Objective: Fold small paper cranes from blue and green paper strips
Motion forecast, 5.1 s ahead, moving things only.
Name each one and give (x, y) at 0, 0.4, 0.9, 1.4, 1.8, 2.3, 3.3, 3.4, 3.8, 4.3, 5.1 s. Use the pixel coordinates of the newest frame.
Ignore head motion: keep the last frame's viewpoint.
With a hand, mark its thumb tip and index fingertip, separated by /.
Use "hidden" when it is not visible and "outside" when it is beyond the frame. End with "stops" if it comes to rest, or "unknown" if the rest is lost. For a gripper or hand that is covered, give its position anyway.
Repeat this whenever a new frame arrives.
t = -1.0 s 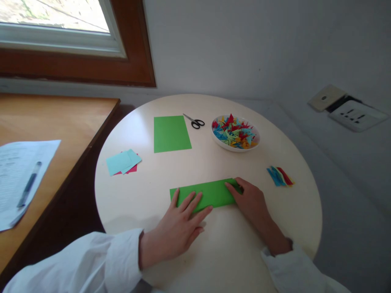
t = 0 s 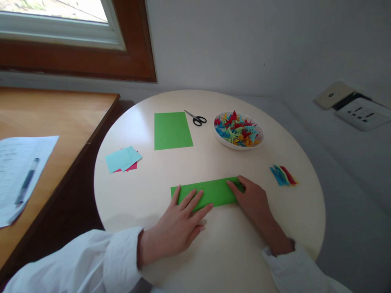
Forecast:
right hand: (228, 181)/(233, 188) (233, 181)/(234, 176) (236, 184)/(234, 184) (235, 183)/(233, 184) stops

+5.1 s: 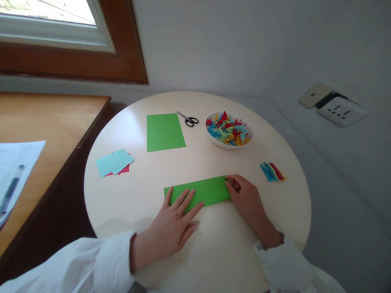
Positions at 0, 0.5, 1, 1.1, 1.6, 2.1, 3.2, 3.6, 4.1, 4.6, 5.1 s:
left hand: (197, 226)/(204, 204) (198, 229)/(204, 206) (208, 230)/(206, 203) (213, 228)/(207, 200) (221, 227)/(213, 197) (224, 221)/(215, 192) (225, 220)/(226, 194) (225, 220)/(225, 195) (225, 222)/(223, 195) (218, 227)/(214, 202) (193, 230)/(195, 208)
right hand: (228, 182)/(224, 180) (228, 183)/(223, 180) (228, 181)/(222, 179) (228, 181)/(222, 179) (228, 182)/(222, 179) (228, 182)/(222, 179) (226, 188)/(222, 180) (238, 192)/(232, 183) (233, 210)/(221, 196) (231, 211)/(222, 200) (231, 211)/(221, 199)

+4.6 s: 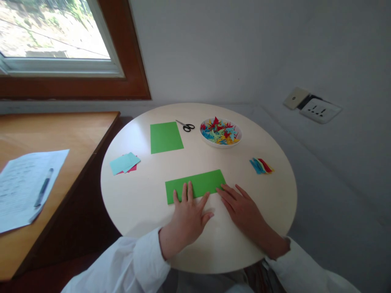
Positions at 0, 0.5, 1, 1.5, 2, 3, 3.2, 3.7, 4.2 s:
folded green paper sheet: (195, 186) (195, 185) (194, 186) (195, 186) (194, 172) (189, 179) (189, 178) (188, 174) (186, 174)
left hand: (212, 211)/(209, 192) (191, 215)/(193, 198) (173, 213)/(175, 205) (183, 200)/(185, 191) (167, 172)/(169, 159) (180, 156)/(194, 156) (177, 154)/(192, 153) (175, 154)/(188, 152) (171, 152)/(186, 150)
right hand: (224, 199)/(216, 191) (224, 199)/(216, 191) (222, 198)/(215, 191) (208, 194)/(204, 181) (213, 173)/(207, 174) (194, 186)/(192, 191) (194, 185)/(191, 190) (192, 184)/(191, 189) (191, 184)/(188, 185)

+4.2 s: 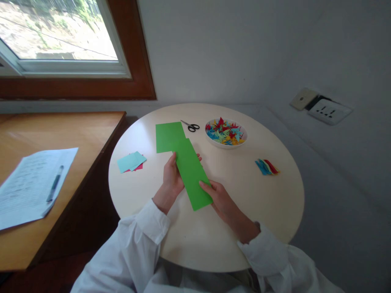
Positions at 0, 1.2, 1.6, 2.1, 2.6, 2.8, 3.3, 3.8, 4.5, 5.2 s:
folded green paper sheet: (192, 173) (201, 163) (201, 165) (195, 172) (188, 172) (184, 171) (189, 172) (203, 177) (212, 170) (222, 169)
left hand: (177, 152)/(192, 150) (173, 146)/(168, 135) (205, 166)/(205, 167) (201, 170)/(196, 175) (193, 169)/(191, 176) (187, 167)/(186, 175) (194, 168)/(191, 175) (202, 174)/(198, 180) (187, 171)/(184, 176) (164, 163)/(165, 168)
right hand: (197, 183)/(194, 185) (220, 176)/(227, 182) (223, 171)/(221, 173) (210, 170)/(205, 170) (218, 170)/(213, 171) (235, 165)/(230, 166) (214, 170)/(210, 169) (213, 172)/(211, 178) (242, 164)/(238, 169) (255, 163)/(250, 166)

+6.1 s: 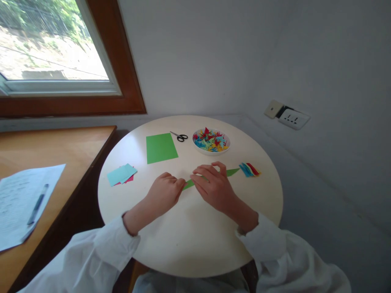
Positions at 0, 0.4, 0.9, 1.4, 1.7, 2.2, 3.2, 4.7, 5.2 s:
folded green paper sheet: (205, 177) (197, 180) (192, 177) (195, 179) (197, 180) (198, 193) (199, 184) (190, 182) (188, 183)
left hand: (180, 184)/(181, 189) (176, 184)/(177, 189) (167, 181)/(169, 188) (171, 183)/(173, 188) (177, 185)/(179, 185) (184, 187)/(182, 194) (188, 180)/(190, 179) (182, 172)/(179, 180) (178, 164)/(176, 177)
right hand: (195, 178)/(192, 178) (204, 178)/(201, 180) (244, 164)/(242, 166) (202, 177)/(200, 172) (198, 178)/(196, 182) (196, 183)/(197, 191) (209, 176)/(206, 180) (198, 169)/(195, 171) (196, 172)/(199, 178)

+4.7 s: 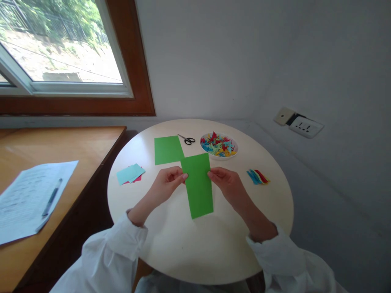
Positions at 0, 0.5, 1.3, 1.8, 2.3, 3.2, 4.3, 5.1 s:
folded green paper sheet: (199, 185) (196, 186) (196, 190) (197, 190) (197, 189) (196, 190) (197, 194) (196, 195)
left hand: (191, 175)/(187, 182) (187, 167)/(184, 179) (187, 167)/(184, 180) (188, 168)/(185, 181) (189, 168)/(189, 178) (192, 174)/(187, 184) stops
right hand: (206, 173)/(203, 174) (205, 175)/(207, 182) (205, 176)/(208, 184) (205, 175)/(210, 184) (206, 174)/(210, 182) (208, 171)/(208, 178) (207, 171)/(207, 176) (205, 172)/(210, 181)

